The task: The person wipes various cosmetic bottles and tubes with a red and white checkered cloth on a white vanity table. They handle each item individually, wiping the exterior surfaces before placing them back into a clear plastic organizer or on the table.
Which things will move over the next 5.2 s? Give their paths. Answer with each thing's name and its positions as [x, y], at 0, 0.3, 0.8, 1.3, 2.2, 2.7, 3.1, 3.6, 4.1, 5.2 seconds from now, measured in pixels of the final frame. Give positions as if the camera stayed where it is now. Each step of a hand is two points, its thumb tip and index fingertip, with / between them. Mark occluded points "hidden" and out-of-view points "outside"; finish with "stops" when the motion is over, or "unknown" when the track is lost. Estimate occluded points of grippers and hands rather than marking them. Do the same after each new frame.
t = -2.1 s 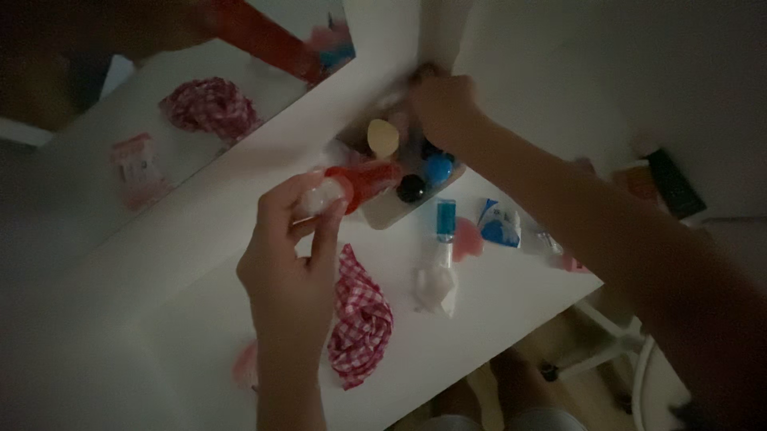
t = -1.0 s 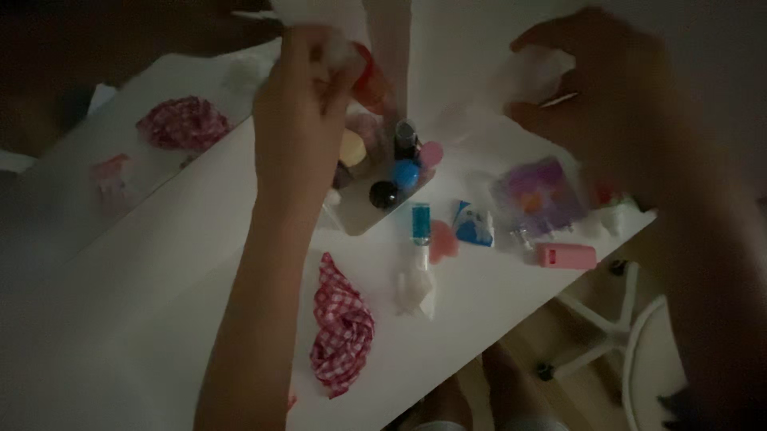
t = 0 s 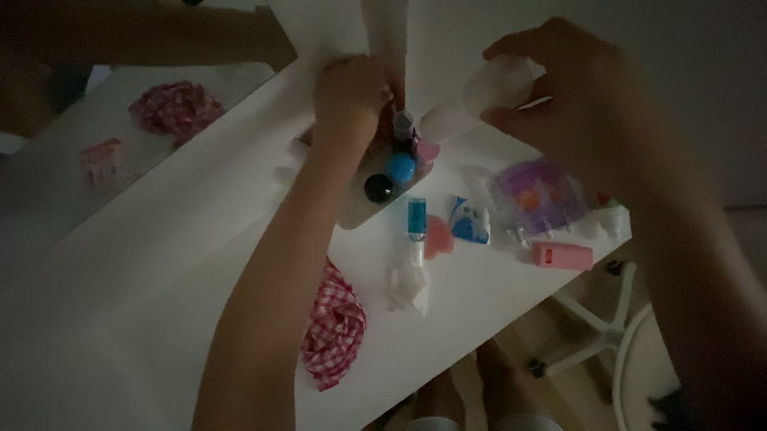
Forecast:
frosted pale pink bottle: [479, 98] [457, 100] [391, 118] [377, 146] stops
red and white checkered cloth: [334, 326] [334, 326] [334, 326] [334, 326] [334, 326] [337, 290] [360, 312] [406, 311] [349, 350] [349, 350]
white spray bottle with pink and green label: [609, 211] [609, 211] [609, 211] [609, 211] [609, 211] [603, 182] [539, 212] [407, 297] [429, 304] [447, 294]
crumpled white wipe: [407, 287] [407, 287] [407, 287] [407, 287] [407, 287] [407, 287] [407, 287] [408, 281] [409, 277] [437, 263]
left hand: [387, 83]/[386, 96] [383, 86]/[375, 97] [333, 125]/[328, 103] [344, 191]/[343, 178] [366, 204]/[360, 181] [350, 310]/[314, 300] [368, 309]/[357, 303] [386, 301]/[388, 296] [422, 293]/[408, 274] [471, 325]/[447, 285]
right hand: [492, 119]/[494, 53] [468, 124]/[467, 61] [403, 132]/[393, 83] [396, 153]/[386, 120] [394, 157]/[400, 126] [590, 204]/[636, 196] [555, 238]/[578, 205] [437, 272]/[422, 269] [467, 239]/[432, 257] [465, 278]/[446, 265]

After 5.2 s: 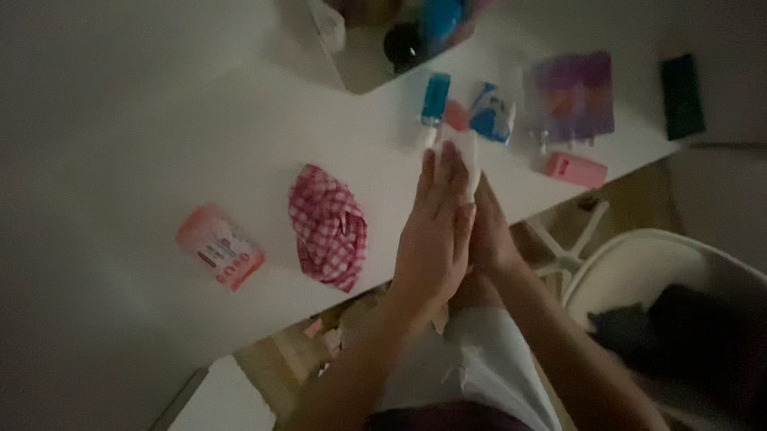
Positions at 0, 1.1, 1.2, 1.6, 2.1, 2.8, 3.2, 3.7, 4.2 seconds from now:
white spray bottle with pink and green label: [465, 180] [467, 222] [481, 232] [491, 216] [488, 164] [473, 155] [464, 183] [470, 130] [469, 147]
crumpled white wipe: [451, 153] [447, 231] [447, 239] [455, 206] [481, 190] [460, 133] [457, 162] [456, 185] [395, 190]
left hand: [470, 226]/[457, 178] [442, 229]/[436, 242] [445, 246]/[438, 232] [482, 217]/[465, 169] [484, 187]/[471, 170] [453, 128]/[450, 107] [444, 132]/[454, 113] [444, 177]/[445, 161] [403, 212]/[366, 178]
right hand: [476, 177]/[453, 164] [504, 166]/[453, 170] [514, 173]/[455, 178] [520, 180]/[481, 161] [513, 155]/[498, 122] [481, 144]/[468, 128] [488, 139]/[465, 143] [479, 137]/[464, 130] [468, 138]/[467, 129]

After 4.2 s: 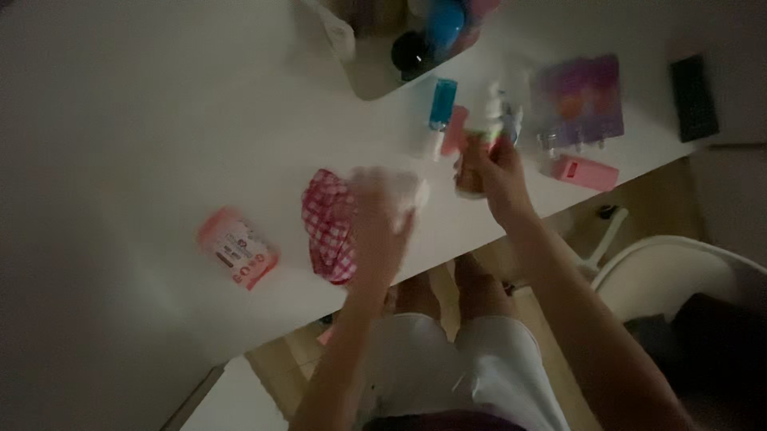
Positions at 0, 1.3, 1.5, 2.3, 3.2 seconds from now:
red and white checkered cloth: [330, 226] [437, 191] [467, 212] [532, 281] [436, 216]
white spray bottle with pink and green label: [479, 150] [452, 164] [462, 161] [502, 181] [464, 165]
left hand: [413, 214]/[377, 180] [392, 141]/[425, 151] [445, 186]/[465, 184] [505, 212]/[477, 169] [400, 206]/[411, 185]
right hand: [479, 140]/[478, 131] [460, 183]/[457, 159] [466, 180]/[469, 162] [483, 192]/[484, 165] [462, 163]/[477, 127]

